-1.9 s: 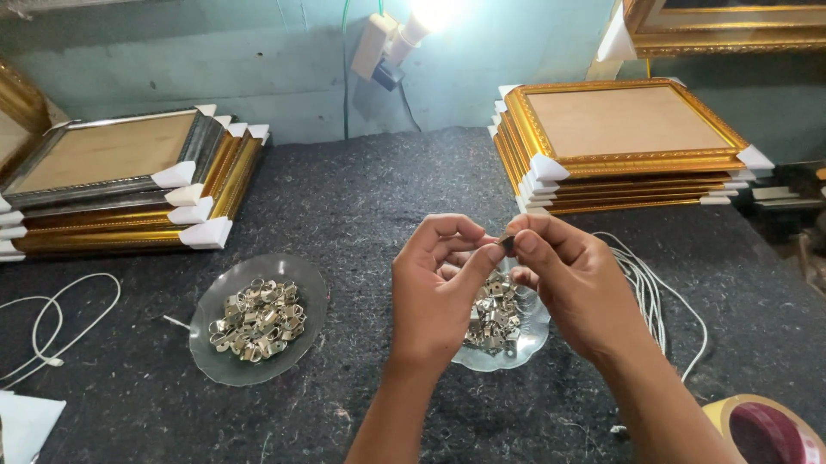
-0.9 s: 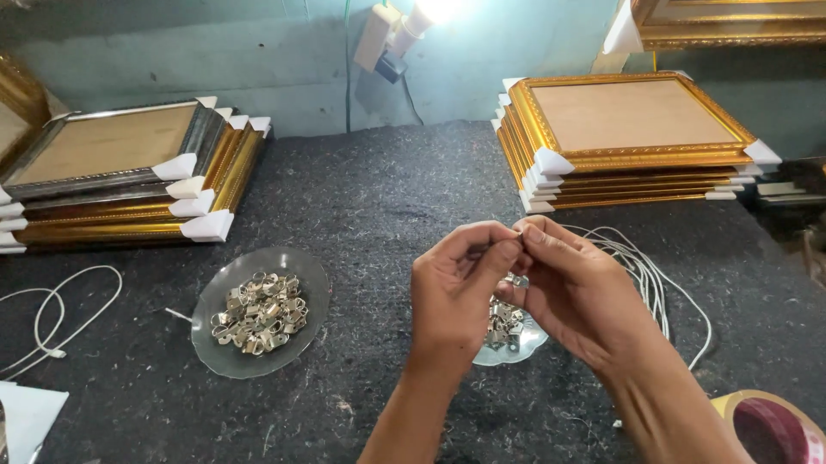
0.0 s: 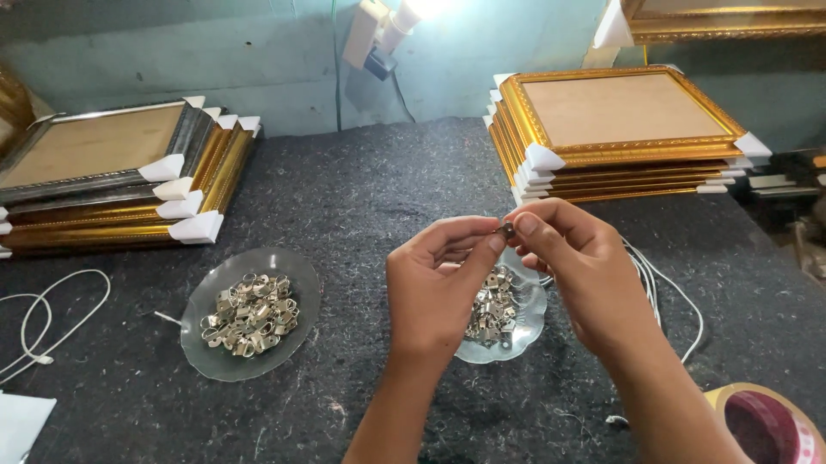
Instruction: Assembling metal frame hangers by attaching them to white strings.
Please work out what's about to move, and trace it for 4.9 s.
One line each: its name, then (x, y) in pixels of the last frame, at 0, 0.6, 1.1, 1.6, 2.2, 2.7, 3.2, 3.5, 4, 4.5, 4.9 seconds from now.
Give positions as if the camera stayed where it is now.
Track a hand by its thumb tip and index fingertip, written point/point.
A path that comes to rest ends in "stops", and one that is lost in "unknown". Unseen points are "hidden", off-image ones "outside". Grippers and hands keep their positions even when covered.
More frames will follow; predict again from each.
small metal hanger plate: (507, 231) (498, 229) (496, 235) (491, 228) (482, 232) (235, 232) hidden hidden hidden hidden hidden
left hand: (501, 239)/(500, 226) (487, 236)/(496, 229) (487, 240)/(495, 235) (484, 235)/(484, 228) (474, 239)/(471, 230) (216, 233)/(228, 237) (183, 212)/(216, 215) (436, 236)/(434, 234) (448, 258)/(448, 254) (444, 252)/(451, 243) (451, 258)/(458, 246)
right hand: (522, 220)/(509, 227) (505, 236)/(506, 229) (503, 236)/(506, 233) (498, 234)/(499, 229) (537, 202)/(513, 203) (537, 199)/(513, 202) (540, 206)/(521, 212) (505, 251)/(502, 248) (488, 275)/(489, 277) (511, 271)/(506, 276) (482, 320)/(474, 283)

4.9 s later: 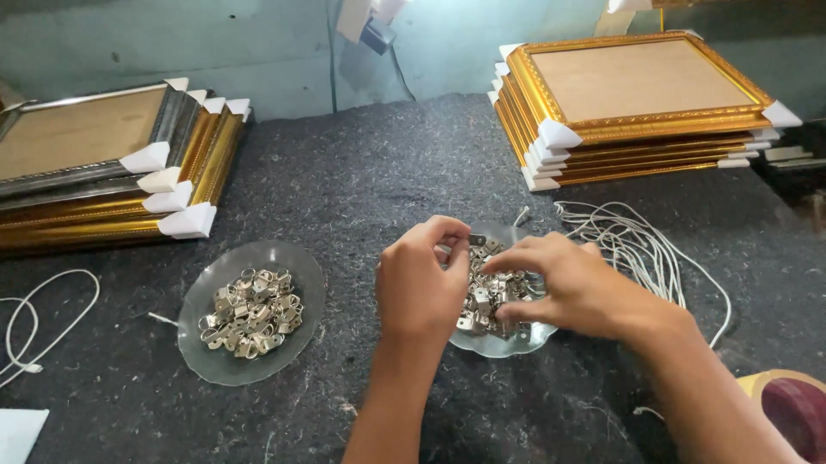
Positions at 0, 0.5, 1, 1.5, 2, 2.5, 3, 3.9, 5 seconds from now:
small metal hanger plate: (475, 240) (476, 241) (466, 239) (475, 231) (475, 233) (482, 231) (496, 228) (497, 229) (508, 220)
small metal wire ring: hidden hidden hidden hidden hidden (510, 231) (511, 225) (519, 217) (512, 222)
left hand: (462, 249)/(469, 237) (462, 250)/(467, 234) (451, 249)/(454, 232) (460, 243)/(464, 230) (463, 240)/(466, 234) (469, 241)/(468, 232) (481, 231)/(481, 231) (484, 233)/(483, 231) (511, 227)/(505, 222)
right hand: (497, 315)/(486, 275) (514, 245)/(504, 244) (525, 301)/(517, 290) (504, 267)/(497, 268) (507, 259)/(507, 253) (511, 239)/(519, 240) (522, 225)/(513, 221) (528, 221)/(535, 200) (519, 244)/(515, 226)

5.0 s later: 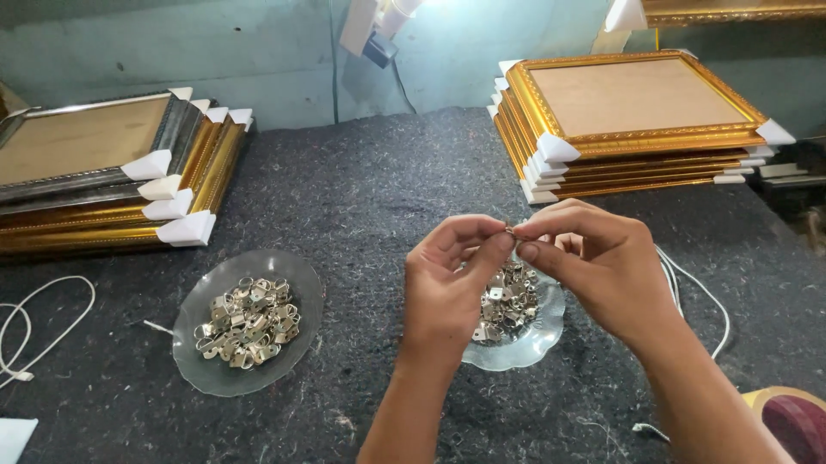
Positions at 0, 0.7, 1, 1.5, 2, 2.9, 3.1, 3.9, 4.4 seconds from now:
left hand: (513, 237)/(506, 232) (519, 238)/(520, 237) (517, 235)/(518, 238) (517, 236)/(515, 242) (497, 231)/(502, 237) (493, 244)/(491, 273) (489, 240)/(494, 271) (525, 233)/(521, 233) (508, 237)/(503, 238)
right hand: (521, 254)/(517, 236) (531, 240)/(512, 224) (529, 247)/(511, 225) (531, 230)/(529, 228) (516, 233)/(512, 220) (512, 244)/(513, 247) (511, 245)/(506, 247) (535, 218)/(525, 237) (536, 211)/(512, 235)

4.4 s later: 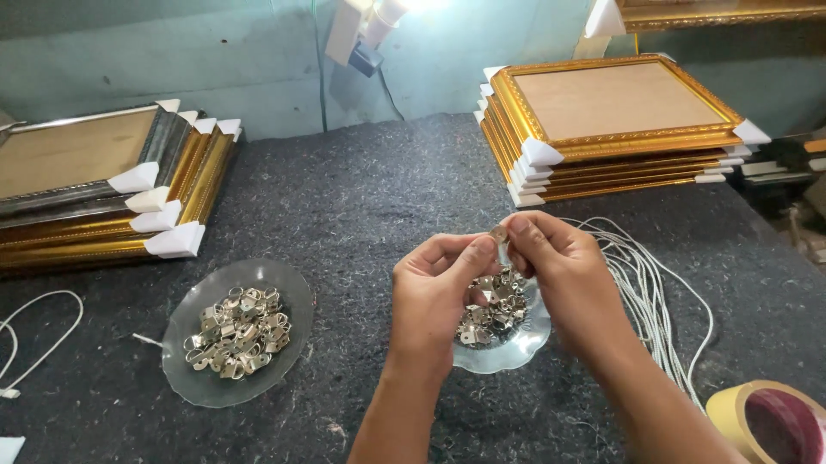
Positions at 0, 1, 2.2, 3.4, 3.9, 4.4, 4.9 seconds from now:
small metal hanger plate: hidden hidden hidden (487, 260) (430, 229) (441, 250) (442, 251)
left hand: (491, 243)/(488, 243) (86, 276)/(121, 279) (437, 260)/(439, 251) (486, 276)/(484, 264) (420, 244)/(425, 235) (425, 252)/(439, 242) (427, 251)/(441, 243)
right hand: (518, 216)/(496, 240) (546, 197)/(519, 227) (494, 265)/(486, 259) (491, 251)/(487, 266) (466, 298)/(463, 292) (473, 296)/(468, 265) (509, 252)/(488, 237)

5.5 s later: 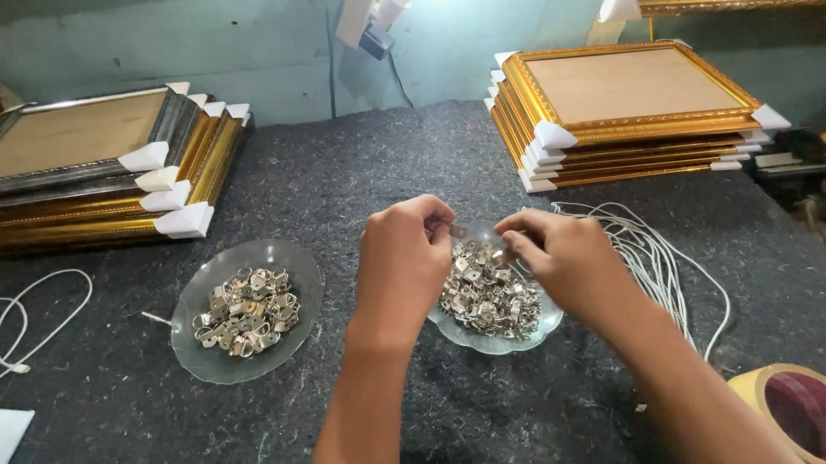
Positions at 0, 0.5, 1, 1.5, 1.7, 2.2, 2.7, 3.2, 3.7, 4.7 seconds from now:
small metal hanger plate: (457, 231) (461, 232) (457, 231) (457, 232) (459, 233) (457, 233) (455, 233) (456, 233) (474, 230) (501, 194)
small metal wire ring: hidden hidden hidden hidden hidden hidden hidden hidden (501, 240) (518, 196)
left hand: (442, 231)/(456, 223) (445, 235)/(459, 226) (442, 231)/(456, 225) (441, 233)/(455, 224) (443, 234)/(457, 225) (441, 233)/(455, 224) (439, 231)/(453, 223) (439, 232)/(454, 224) (458, 233)/(464, 220) (488, 202)/(479, 192)
right hand: (503, 240)/(493, 238) (497, 271)/(502, 271) (503, 241)/(500, 232) (497, 255)/(485, 243) (500, 275)/(494, 248) (512, 235)/(502, 226) (514, 238)/(502, 233) (500, 270)/(496, 267) (504, 241)/(507, 243) (531, 198)/(512, 191)

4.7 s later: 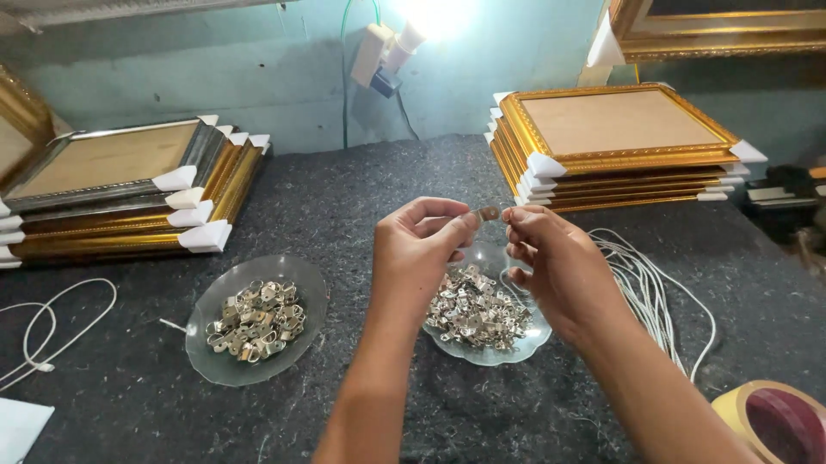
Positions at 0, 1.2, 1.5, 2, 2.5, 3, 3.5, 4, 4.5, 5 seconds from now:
small metal hanger plate: (488, 213) (492, 226) (484, 225) (487, 201) (501, 212) (515, 220) (508, 207) (513, 205) (512, 216) (506, 225)
small metal wire ring: (505, 215) (499, 225) (489, 229) (492, 218) hidden hidden hidden hidden hidden hidden
left hand: (476, 219)/(469, 211) (476, 225)/(471, 214) (475, 220)/(465, 215) (487, 225)/(480, 209) (507, 227)/(504, 213) (512, 236)/(515, 233) (498, 216)/(494, 208) (507, 211)/(502, 203) (503, 210)/(505, 206) (496, 224)/(493, 219)
right hand: (515, 217)/(500, 211) (491, 243)/(498, 211) (493, 240)/(494, 228) (494, 232)/(497, 212) (494, 227)/(501, 208) (521, 206)/(514, 205) (546, 194)/(516, 197) (521, 207)/(512, 206) (518, 206)/(502, 204) (526, 200)/(505, 208)

